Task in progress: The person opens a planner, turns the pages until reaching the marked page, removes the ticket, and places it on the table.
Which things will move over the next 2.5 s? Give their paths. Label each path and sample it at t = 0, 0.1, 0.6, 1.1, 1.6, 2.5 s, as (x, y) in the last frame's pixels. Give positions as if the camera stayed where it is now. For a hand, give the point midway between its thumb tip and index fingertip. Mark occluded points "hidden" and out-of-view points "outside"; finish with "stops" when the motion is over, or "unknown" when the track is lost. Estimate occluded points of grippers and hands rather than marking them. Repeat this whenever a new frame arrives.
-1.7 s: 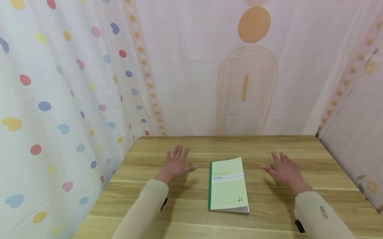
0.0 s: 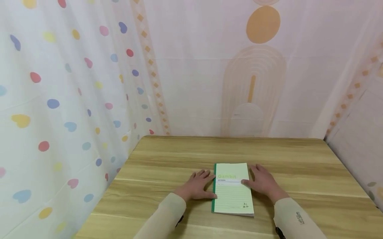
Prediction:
right hand: (236, 172) (236, 171) (236, 166) (233, 160) (230, 156) (214, 158)

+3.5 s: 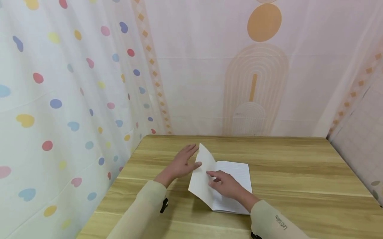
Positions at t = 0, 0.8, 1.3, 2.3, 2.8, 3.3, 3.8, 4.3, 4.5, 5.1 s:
left hand: (191, 154) (183, 168) (183, 176) (183, 178) (183, 178) (182, 180) (181, 181) unknown
right hand: (199, 176) (213, 182) (228, 176) (233, 172) unknown

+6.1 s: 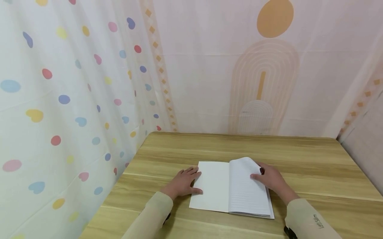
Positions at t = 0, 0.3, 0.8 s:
right hand: (243, 168) (247, 161) (239, 159)

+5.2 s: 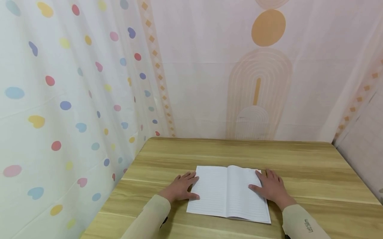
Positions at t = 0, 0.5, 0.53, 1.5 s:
right hand: (243, 178) (241, 176) (241, 175) (223, 164)

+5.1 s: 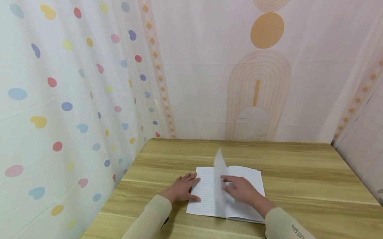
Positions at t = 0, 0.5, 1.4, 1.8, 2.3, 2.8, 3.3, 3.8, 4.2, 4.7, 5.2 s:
left hand: (191, 188) (186, 177) unknown
right hand: (213, 179) (210, 199) (245, 176) (244, 177) (241, 170) (232, 159) (209, 193) (210, 197) (236, 180) (245, 177) (242, 172)

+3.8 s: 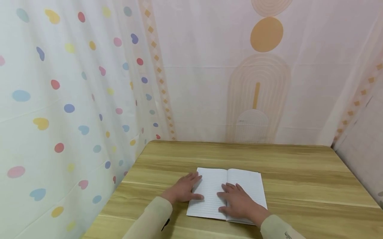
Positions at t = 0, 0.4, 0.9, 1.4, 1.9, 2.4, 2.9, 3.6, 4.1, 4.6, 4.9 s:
right hand: (210, 199) (236, 182) (245, 179) (242, 174) (233, 163) (214, 180) (211, 203) (238, 182) (244, 180) (242, 181) (241, 178)

